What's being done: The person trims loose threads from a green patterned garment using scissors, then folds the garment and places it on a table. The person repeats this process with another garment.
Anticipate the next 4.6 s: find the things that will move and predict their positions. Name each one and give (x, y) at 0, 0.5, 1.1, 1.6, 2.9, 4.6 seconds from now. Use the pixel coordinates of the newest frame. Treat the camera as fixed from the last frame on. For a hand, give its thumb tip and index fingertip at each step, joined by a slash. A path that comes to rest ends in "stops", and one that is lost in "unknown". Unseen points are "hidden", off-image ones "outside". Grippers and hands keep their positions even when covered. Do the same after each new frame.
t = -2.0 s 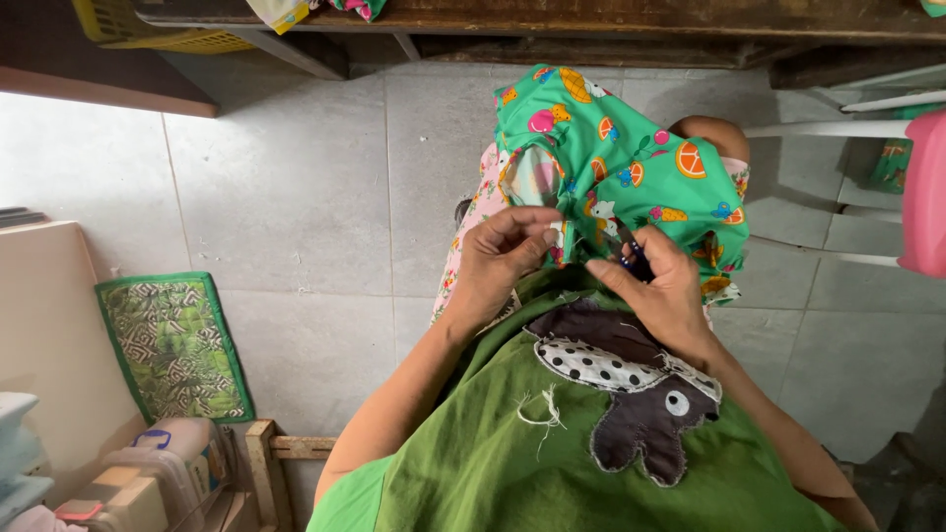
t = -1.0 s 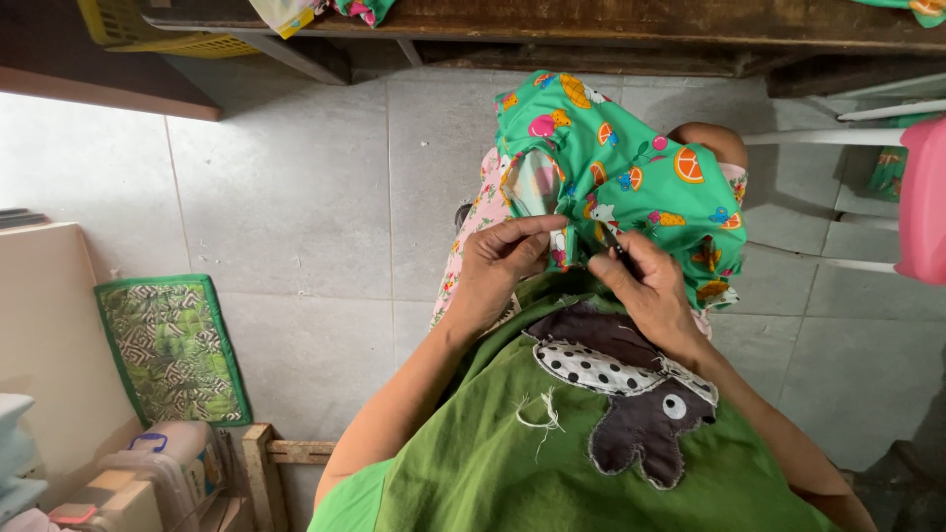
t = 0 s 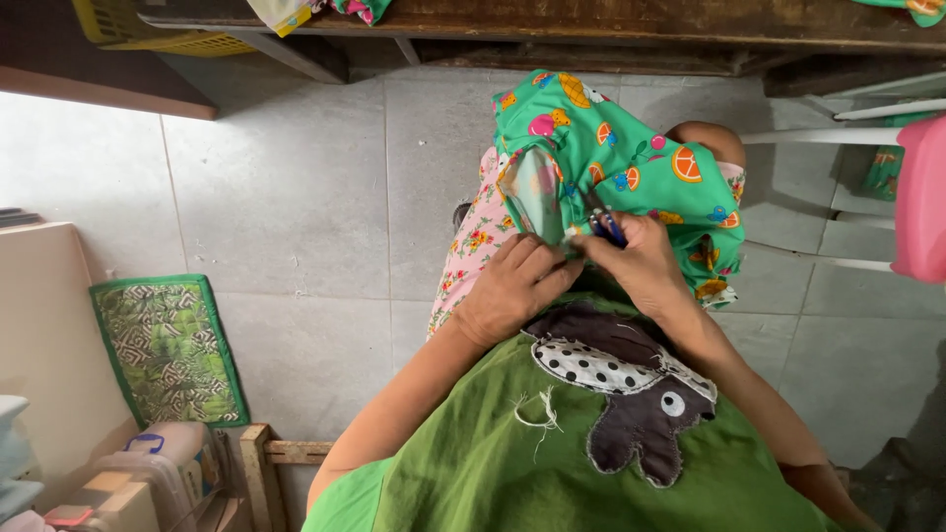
green fruit-print garment: (618, 174) (616, 174) (626, 176) (633, 176) (634, 173) (676, 197)
dark thread snips: (606, 223) (631, 208) (623, 257) (636, 228) (647, 249) (801, 265)
left hand: (572, 265)/(577, 267) (551, 260)/(550, 259) (563, 236)/(568, 232) (572, 246)/(575, 232) (561, 232)/(564, 224) unknown
right hand: (570, 235)/(592, 245) (596, 235)/(615, 247) (577, 254)/(584, 236) (593, 236)/(598, 222) (601, 257)/(611, 228) (774, 260)/(801, 246)

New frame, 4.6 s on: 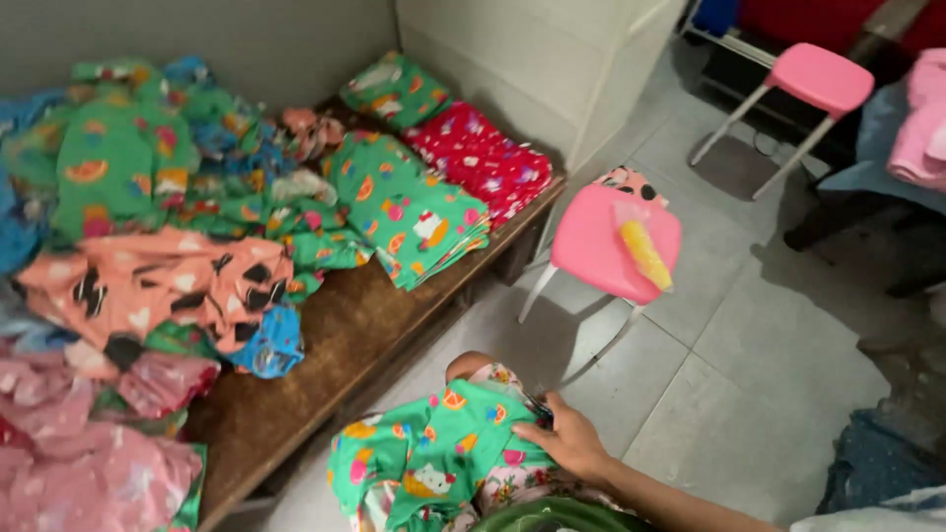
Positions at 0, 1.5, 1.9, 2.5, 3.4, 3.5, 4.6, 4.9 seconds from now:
green fruit-print garment: (436, 451) (415, 510) outside outside outside outside (525, 511) (493, 525)
dark thread snips: (538, 409) (591, 407) (616, 524) outside outside outside outside outside
right hand: (516, 427)/(533, 396) (568, 406)/(568, 406) outside outside outside outside outside outside

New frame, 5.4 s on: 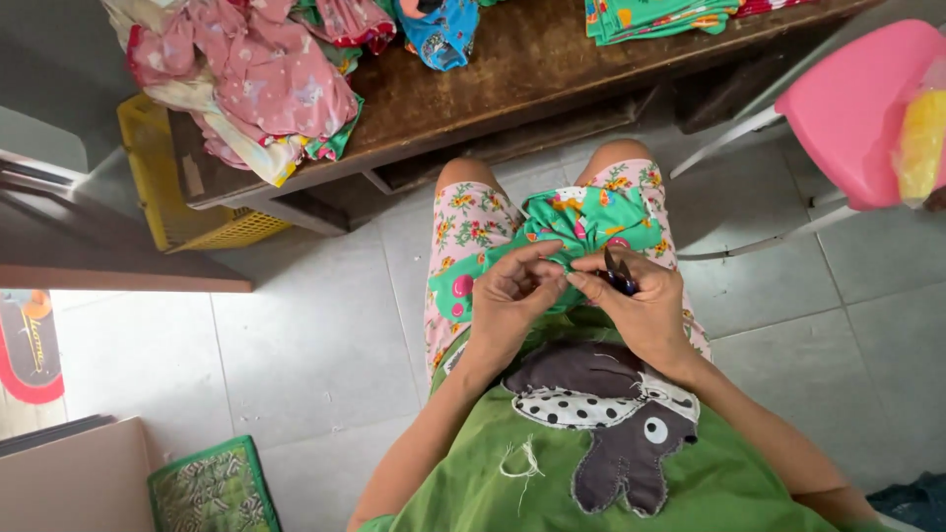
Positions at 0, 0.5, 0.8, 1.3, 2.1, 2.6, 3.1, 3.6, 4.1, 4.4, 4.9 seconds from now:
dark thread snips: (618, 275) (609, 278) (616, 268) (611, 262) (662, 253) (609, 273) (593, 287) (603, 283) (623, 271) (644, 260) (611, 304)
left hand: (569, 283)/(558, 240) (561, 271)/(555, 239) (556, 268)/(554, 243) (554, 271)/(549, 246) (567, 278)/(570, 258) (564, 275)/(559, 255) (574, 282)/(565, 260) (573, 279)/(564, 257) (584, 301)/(582, 263) (564, 287)/(566, 260) (561, 284)/(565, 252)
right hand: (570, 274)/(576, 261) (567, 273)/(570, 270) (572, 263)/(577, 266) (607, 270)/(598, 290) (638, 236)/(642, 258) (603, 286)/(607, 284) (586, 298)/(585, 306) (603, 287)/(596, 302) (589, 283)/(596, 276) (610, 270)/(615, 267) (570, 310)/(596, 289)

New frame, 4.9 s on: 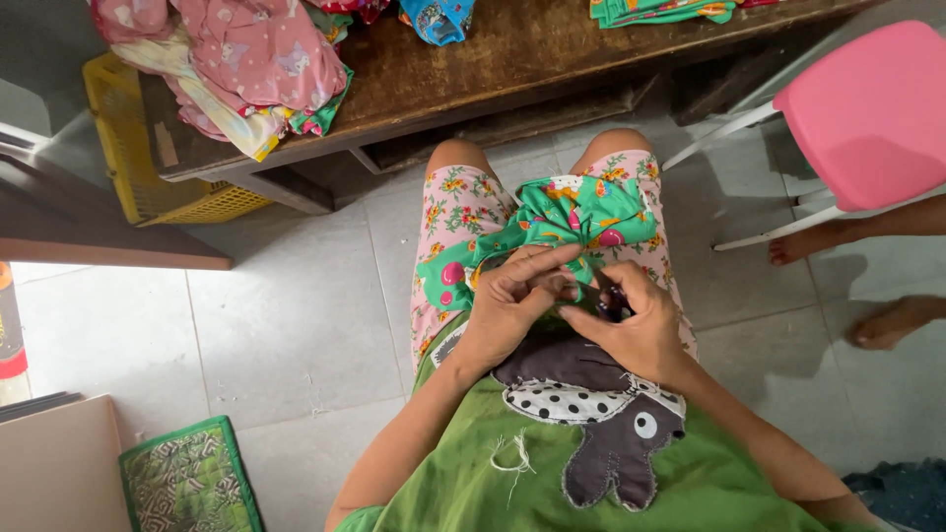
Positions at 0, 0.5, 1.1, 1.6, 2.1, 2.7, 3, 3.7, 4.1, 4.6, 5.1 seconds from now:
dark thread snips: (610, 300) (591, 286) (620, 294) (621, 301) (648, 293) (655, 256) (654, 260) (635, 291) (636, 288) (631, 293) (642, 256)
left hand: (562, 279)/(568, 246) (556, 271)/(562, 247) (560, 272)/(562, 254) (568, 278)/(569, 262) (552, 265)/(552, 251) (558, 270)/(571, 262) (545, 265)/(557, 271) (562, 267)/(567, 276) (556, 261)/(562, 267) (565, 264)/(569, 270) (558, 260)/(566, 258)
right hand: (568, 305)/(596, 285) (566, 291)/(582, 274) (575, 294)/(579, 260) (575, 282)/(577, 275) (586, 285)/(609, 273) (612, 261)/(606, 257) (610, 255)/(607, 256) (589, 271)/(591, 266) (590, 273)/(596, 269) (591, 272)/(592, 272) (593, 272)/(605, 241)

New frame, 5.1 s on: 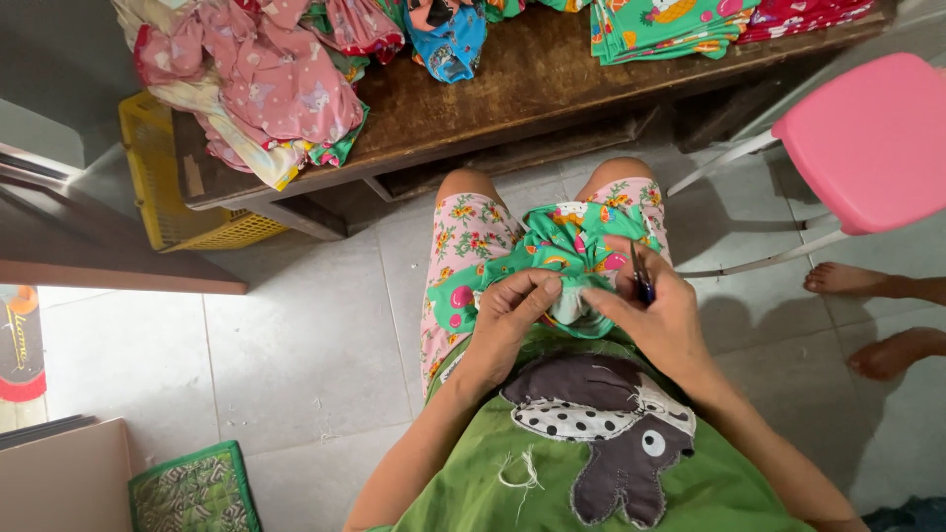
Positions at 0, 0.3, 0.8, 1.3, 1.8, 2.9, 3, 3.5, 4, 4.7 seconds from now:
green fruit-print garment: (562, 259) (584, 261) (531, 255) (540, 137) (571, 224) (542, 278) (535, 278) (526, 274) (575, 287) (556, 289)
dark thread snips: (641, 278) (670, 296) (692, 240) outside (907, 216) (693, 248) (695, 237) (567, 187) (588, 216) (592, 231)
left hand: (560, 282)/(569, 279) (527, 272)/(531, 257) (403, 243)/(403, 238) (174, 58)/(174, 57) (317, 300)/(335, 302) (471, 287)/(479, 268) (470, 304)/(479, 288) (458, 285)/(451, 299) (558, 216)/(548, 210) (546, 221)/(545, 212)
right hand: (595, 293)/(606, 263) (625, 299)/(630, 286) (644, 248)/(666, 241) (938, 38)/outside (865, 235)/(900, 210) (674, 248)/(682, 244) (665, 234)/(675, 232) (548, 199)/(549, 204) (580, 226)/(588, 237) (565, 242)/(568, 229)

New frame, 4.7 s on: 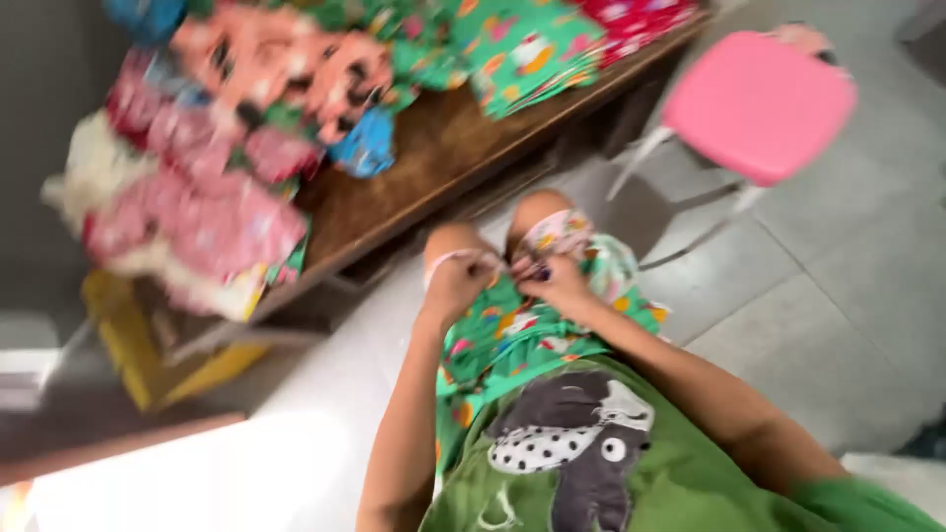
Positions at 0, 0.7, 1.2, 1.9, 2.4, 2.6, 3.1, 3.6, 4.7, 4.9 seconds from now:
green fruit-print garment: (525, 332) (520, 329) (560, 321) (602, 294) (580, 317) (523, 333) (504, 321) stops
dark thread snips: (538, 269) (534, 276) (535, 289) (532, 293) (530, 296) (536, 286) (515, 320) (518, 322) (519, 329) (522, 329)
left hand: (493, 274)/(489, 267) (485, 285)/(481, 277) (503, 314)/(496, 319) (483, 318)/(488, 330) unknown
right hand: (517, 287)/(516, 274) (509, 286)/(505, 274) (511, 298)/(511, 296) (519, 320)/(504, 292) (505, 306)/(509, 304) (500, 294)/(505, 293) (509, 334)/(510, 317) (507, 335)/(511, 315) (512, 342)/(513, 320) (515, 342)/(514, 321)

